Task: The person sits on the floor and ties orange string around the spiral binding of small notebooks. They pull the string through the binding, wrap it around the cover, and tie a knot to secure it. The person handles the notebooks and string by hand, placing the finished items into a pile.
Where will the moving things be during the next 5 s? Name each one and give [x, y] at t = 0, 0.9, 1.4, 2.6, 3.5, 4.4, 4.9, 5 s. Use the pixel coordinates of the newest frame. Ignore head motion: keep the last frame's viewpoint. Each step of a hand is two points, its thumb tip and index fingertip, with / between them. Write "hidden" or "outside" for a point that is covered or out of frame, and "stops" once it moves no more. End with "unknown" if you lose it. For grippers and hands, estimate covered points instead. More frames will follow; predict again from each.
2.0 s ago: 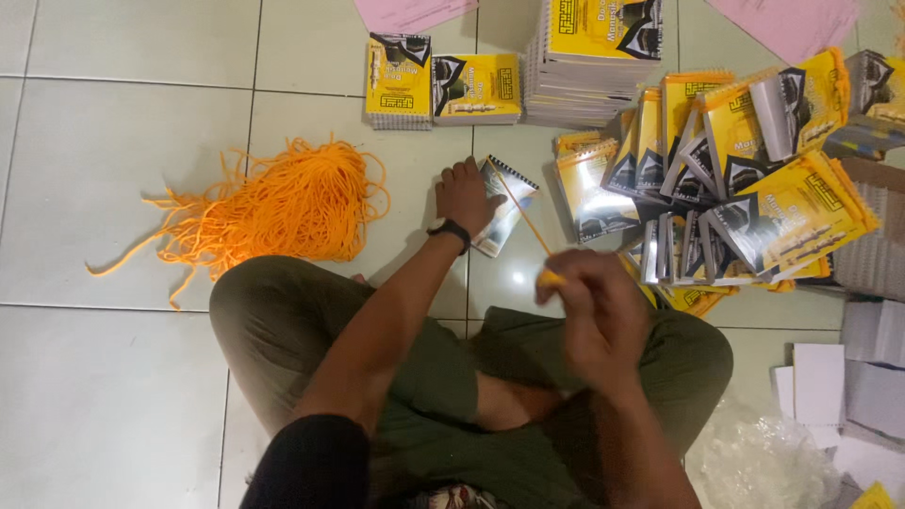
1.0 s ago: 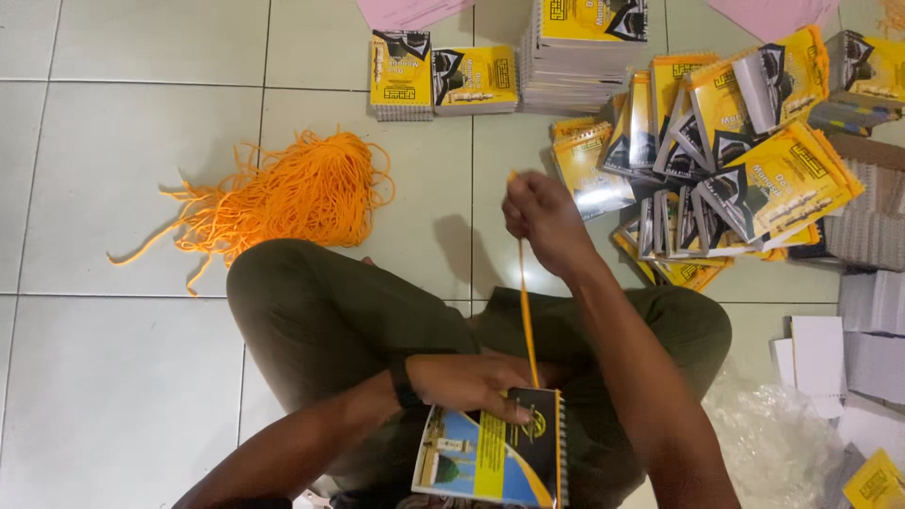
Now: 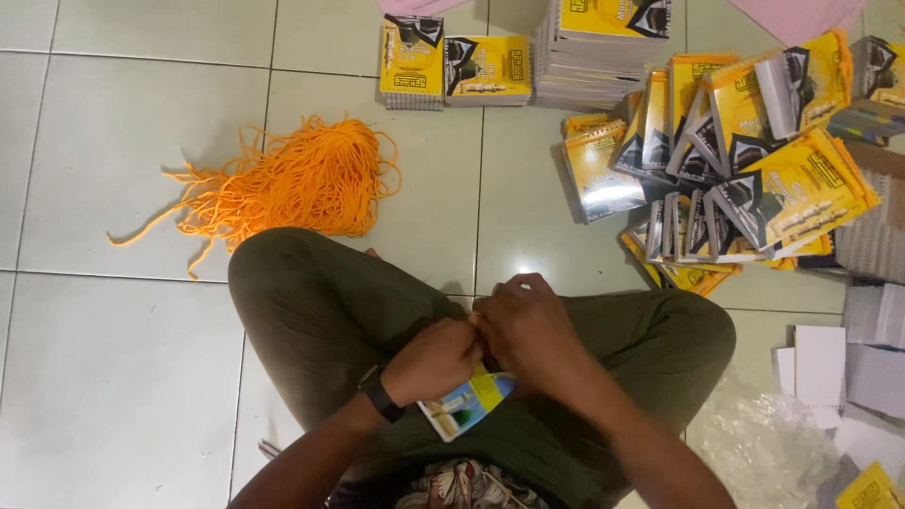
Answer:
small spiral notebook: [467, 389] [482, 371] [488, 383] [446, 355] stops
orange string: [475, 320] [506, 356] [506, 361] [435, 333] [440, 326] [443, 329] stops
left hand: [485, 331]/[474, 365] [479, 349]/[493, 349] [498, 367]/[485, 375] [434, 339]/[435, 320] [427, 325]/[432, 314] [445, 317]/[451, 325] [446, 323]/[453, 323] [429, 330]/[435, 333]
right hand: [475, 315]/[478, 315] [505, 307]/[480, 323] [475, 317]/[478, 319] [454, 333]/[447, 313] [441, 332]/[440, 325] [447, 327]/[451, 331] [440, 337]/[445, 325] [440, 339]/[446, 328]

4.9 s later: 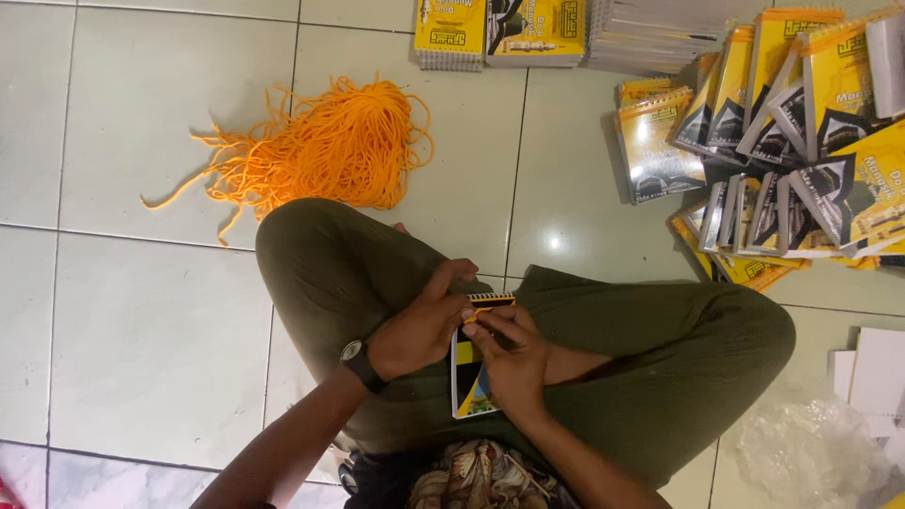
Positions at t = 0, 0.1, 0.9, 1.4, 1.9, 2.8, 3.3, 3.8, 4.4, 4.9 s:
small spiral notebook: [481, 356] [481, 356] [476, 344] [479, 341] [482, 302] [805, 157] outside outside stops
orange string: [478, 312] [479, 311] [477, 306] [485, 312] [474, 284] [859, 81] outside outside outside outside
small spiral notebook: [450, 24] [450, 24] [450, 24] [450, 24] [450, 24] [450, 24] [450, 24] [450, 24] [450, 24] outside
orange string: hidden hidden hidden hidden hidden hidden hidden [487, 202] [574, 205] [532, 185]
left hand: [477, 311]/[484, 311] [458, 315]/[464, 320] [452, 313]/[472, 304] [468, 320]/[474, 282] [466, 286]/[468, 265] [457, 156]/[453, 134] [353, 141]/[347, 142] [509, 270]/[541, 243] [467, 215]/[469, 216] [435, 61]/[445, 18]
right hand: [470, 323]/[476, 312] [470, 325]/[476, 313] [462, 324]/[465, 325] [455, 337]/[462, 335] [461, 336]/[468, 306] [823, 184]/[901, 168] [846, 115]/outside [494, 270]/[492, 235] [718, 202]/[700, 195] [653, 194]/[629, 200]

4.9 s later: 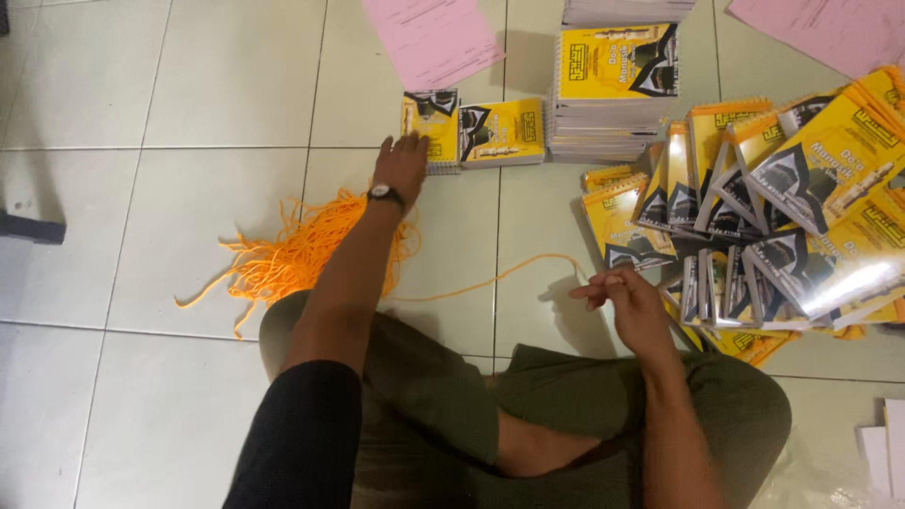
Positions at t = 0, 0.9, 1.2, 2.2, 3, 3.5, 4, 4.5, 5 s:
small spiral notebook: [431, 126] [502, 283] [511, 290] [511, 294] [513, 296] [509, 296] [503, 290] [500, 288] [508, 291]
orange string: [502, 274] [580, 279] [581, 269] [563, 281] stops
left hand: [419, 172]/[425, 139] [488, 241]/[500, 237] [500, 247]/[515, 248] [509, 254]/[523, 256] [512, 261]/[525, 261] [509, 260]/[523, 260] [503, 254]/[518, 253] [500, 250]/[516, 249] [508, 258]/[522, 255]
right hand: [613, 278]/[593, 283] [593, 280]/[588, 261] [598, 272]/[599, 269] [569, 283]/[576, 266] [578, 291]/[585, 254] [572, 290]/[576, 267] [570, 283]/[571, 281] [583, 284]/[576, 290] [575, 276]/[566, 283]

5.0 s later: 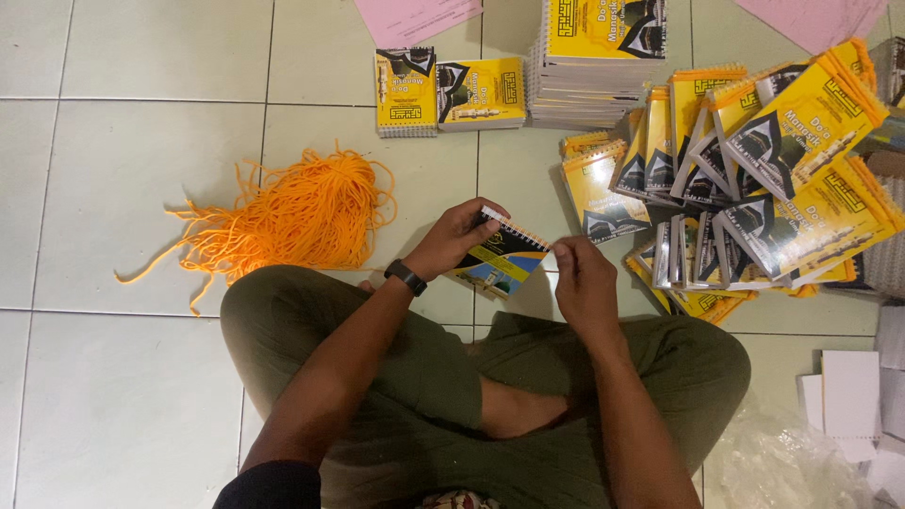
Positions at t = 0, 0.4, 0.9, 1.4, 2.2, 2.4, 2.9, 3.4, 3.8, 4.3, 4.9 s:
small spiral notebook: [502, 256] [502, 260] [501, 259] [499, 263] [478, 248] [484, 248] [445, 275] stops
orange string: [546, 247] [542, 252] [547, 252] [538, 250] [484, 192] [468, 183] [361, 159] [329, 202] [518, 251] [471, 218] [470, 216]
left hand: [496, 223]/[510, 220] [496, 226]/[507, 218] [500, 225]/[512, 216] [506, 228]/[517, 218] [441, 172]/[451, 181] [401, 154]/[407, 162] outside/[36, 83] outside [471, 215]/[484, 209] [498, 242]/[504, 244] [502, 236]/[506, 236]
right hand: [564, 240]/[554, 248] [534, 252]/[558, 213] [573, 251]/[577, 217] [512, 265]/[549, 215] [540, 236]/[545, 225] [541, 237]/[548, 228] [545, 272]/[540, 248] [580, 233]/[577, 223] [623, 235]/[642, 219] [509, 251]/[509, 245] [504, 262]/[505, 264]

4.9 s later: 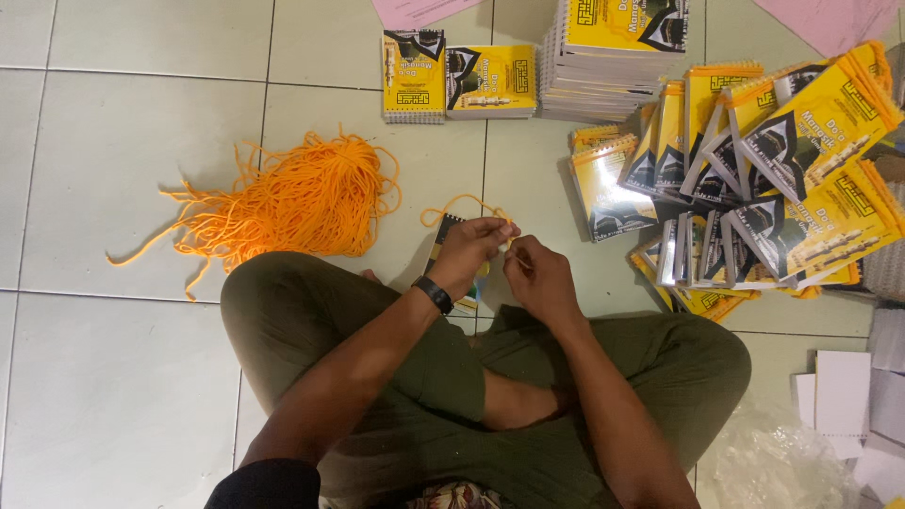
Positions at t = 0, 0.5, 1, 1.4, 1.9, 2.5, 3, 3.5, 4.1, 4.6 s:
orange string: [478, 206] [495, 234] [498, 238] [510, 234] [501, 235] [507, 227] [524, 249] [536, 251] [535, 260] [534, 242]
left hand: [510, 228]/[514, 228] [494, 207]/[502, 206] [495, 205]/[502, 205] [511, 220]/[519, 220] [532, 254]/[536, 251] [520, 242]/[525, 242] [525, 243]/[530, 234] [531, 243]/[538, 238] [533, 246]/[537, 242] [535, 240]/[522, 238]
right hand: [512, 255]/[512, 256] [499, 280]/[501, 279] [504, 288]/[514, 292] [538, 252]/[538, 231] [538, 253]/[540, 248] [532, 253]/[535, 254] [540, 242]/[539, 250] [541, 241]/[539, 244] [546, 242]/[536, 244] [537, 246]/[535, 247]

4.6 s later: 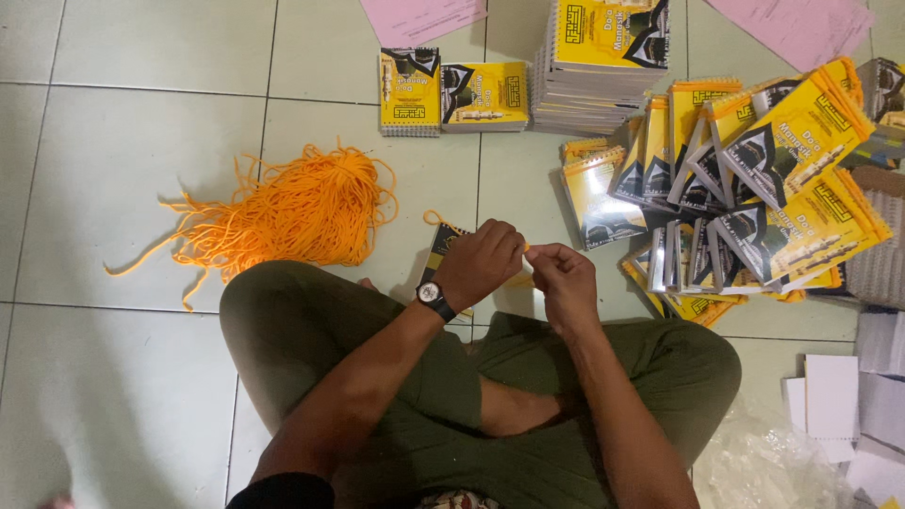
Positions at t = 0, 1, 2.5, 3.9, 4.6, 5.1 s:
small spiral notebook: [445, 264] [445, 264] [407, 306] [491, 432] [439, 388] [449, 395]
orange string: [526, 249] [529, 266] [614, 296] [535, 397] [439, 330] [448, 335]
left hand: [528, 246]/[515, 244] [523, 266]/[520, 260] [404, 258]/[395, 239] [514, 371]/[509, 385] [436, 332]/[443, 311] [432, 337]/[437, 319]
right hand: [529, 252]/[528, 254] [534, 252]/[534, 263] [816, 350]/[808, 354] [506, 309]/[512, 307] [462, 334]/[458, 325] [450, 334]/[451, 337]

